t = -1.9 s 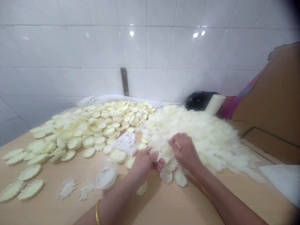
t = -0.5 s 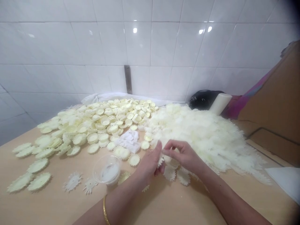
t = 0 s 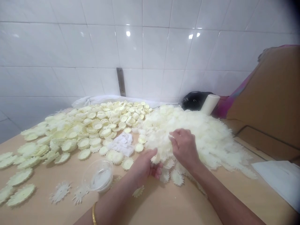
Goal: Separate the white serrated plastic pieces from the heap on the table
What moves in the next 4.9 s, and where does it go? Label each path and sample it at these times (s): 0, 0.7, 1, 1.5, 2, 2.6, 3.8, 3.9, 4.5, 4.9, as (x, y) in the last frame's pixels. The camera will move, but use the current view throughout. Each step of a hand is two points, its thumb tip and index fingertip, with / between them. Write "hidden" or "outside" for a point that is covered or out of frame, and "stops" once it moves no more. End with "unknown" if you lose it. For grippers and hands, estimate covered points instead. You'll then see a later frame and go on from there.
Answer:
stack of white serrated plastic pieces: (156, 157) (152, 155) (155, 158) (155, 159) (155, 158) (155, 163) (153, 155) stops
left hand: (158, 149)/(160, 157) (159, 151)/(155, 156) (156, 146)/(156, 157) (161, 151)/(156, 156) (161, 154)/(154, 159) (157, 147)/(157, 159) (157, 150)/(154, 154) (156, 149)/(155, 150) (155, 148)/(156, 147) (157, 148)/(157, 152)
right hand: (173, 137)/(169, 135) (157, 151)/(154, 151) (157, 151)/(157, 154) (172, 138)/(171, 143) (170, 139)/(167, 141) (155, 153)/(154, 154) (172, 134)/(174, 141) (169, 137)/(170, 142) (160, 146)/(158, 146) (173, 137)/(169, 134)

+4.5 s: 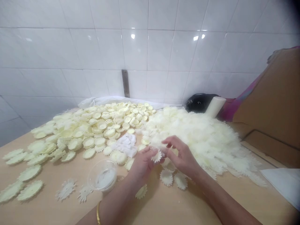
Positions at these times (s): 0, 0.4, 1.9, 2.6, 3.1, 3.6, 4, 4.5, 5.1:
left hand: (159, 150)/(160, 149) (160, 150)/(160, 154) (162, 151)/(162, 154) (161, 152)/(157, 157) (161, 150)/(158, 159) (162, 153)/(158, 157) (162, 153)/(154, 158) (158, 150)/(153, 157) (157, 149)/(154, 153)
right hand: (164, 148)/(162, 148) (177, 139)/(173, 136) (165, 145)/(168, 153) (163, 149)/(163, 149) (160, 161)/(162, 157) (163, 151)/(163, 154) (164, 150)/(162, 148) (174, 137)/(176, 140) (162, 149)/(164, 148)

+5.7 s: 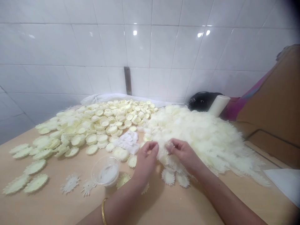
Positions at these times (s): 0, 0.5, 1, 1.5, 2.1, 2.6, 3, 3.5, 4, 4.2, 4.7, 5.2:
stack of white serrated plastic pieces: (160, 149) (166, 151) (159, 150) (159, 149) (162, 151) (163, 150) (162, 152) (161, 149) (158, 151) (161, 151) stops
left hand: (159, 146)/(160, 147) (166, 150)/(166, 154) (160, 149)/(157, 152) (161, 149)/(156, 147) (162, 154)/(160, 149) (163, 149)/(161, 151) (165, 153)/(161, 146) (163, 149)/(158, 145) (160, 145)/(157, 146) (161, 146)/(159, 145) (161, 152)/(157, 144) (159, 153)/(156, 144)
right hand: (166, 145)/(170, 152) (166, 141)/(171, 156) (164, 147)/(167, 147) (173, 136)/(179, 146) (168, 142)/(173, 151) (172, 142)/(164, 143) (179, 136)/(175, 135) (169, 142)/(166, 149) (162, 150)/(159, 155) (164, 147)/(166, 152) (173, 139)/(179, 137) (171, 142)/(168, 141)

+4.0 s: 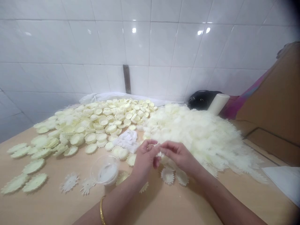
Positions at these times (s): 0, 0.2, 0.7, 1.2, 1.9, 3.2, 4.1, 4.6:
stack of white serrated plastic pieces: (158, 150) (161, 150) (161, 148) (160, 148) (164, 150) (163, 149) (167, 151) (164, 147)
left hand: (159, 144)/(157, 145) (161, 144)/(159, 144) (161, 151)/(156, 143) (158, 151)/(155, 142) (163, 150)/(162, 147) (159, 151)/(157, 149) (167, 152)/(167, 152) (165, 148)/(163, 151)
right hand: (162, 149)/(159, 154) (164, 146)/(166, 150) (173, 137)/(178, 136) (171, 141)/(168, 140) (165, 143)/(174, 152) (166, 145)/(171, 151) (163, 145)/(175, 153) (166, 145)/(174, 150)

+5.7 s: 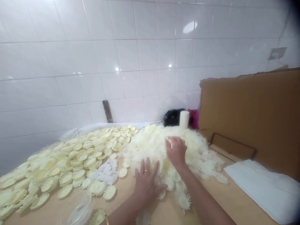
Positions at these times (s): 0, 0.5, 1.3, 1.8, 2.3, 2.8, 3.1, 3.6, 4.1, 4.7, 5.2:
heap of white serrated plastic pieces: (166, 151) (173, 146) (175, 152) stops
small yellow serrated disc stack: (123, 173) (123, 173) (123, 173) (123, 173) (123, 173) (123, 173) (123, 173) (124, 179) (117, 200) (133, 173) (133, 171)
thin wooden stick: (170, 142) (171, 144) (168, 146) (159, 155) (156, 158) (156, 160) (147, 167) (145, 171) (144, 170) hidden hidden
left hand: (166, 184)/(157, 162) (170, 161)/(163, 147) outside (135, 193)/(135, 200) (126, 182)/(126, 187) (131, 181)/(128, 189) (127, 213)/(126, 216) (125, 184)/(124, 183) (120, 180)/(120, 186) (140, 173)/(136, 182) (139, 174)/(136, 186)
right hand: (168, 140)/(167, 138) (167, 140)/(167, 139) (164, 142)/(164, 143) (154, 152)/(155, 151) (151, 154)/(151, 155) (150, 154)/(151, 156) (141, 165)/(143, 163) (140, 169)/(141, 169) (139, 171)/(140, 169) (139, 165)/(142, 171) (140, 164)/(146, 172)

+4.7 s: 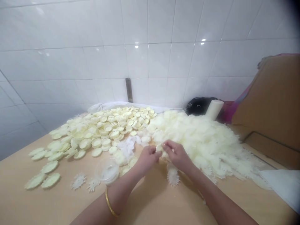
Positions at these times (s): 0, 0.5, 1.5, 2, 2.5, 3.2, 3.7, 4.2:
small yellow serrated disc stack: (160, 150) (160, 147) (153, 150) (155, 148) (150, 146) (137, 153) (140, 152) (142, 152)
thin wooden stick: hidden hidden hidden hidden (168, 153) (162, 154) hidden hidden
left hand: (163, 152)/(158, 159) (163, 152)/(159, 162) (158, 146)/(157, 145) (159, 145)/(157, 145) (156, 148)/(154, 147) unknown
right hand: (164, 144)/(166, 150) (164, 144)/(170, 152) (159, 150)/(160, 152) (164, 150)/(161, 154) (163, 151)/(159, 151) (156, 153)/(151, 150) (88, 191)/(106, 189) (132, 134)/(133, 149)

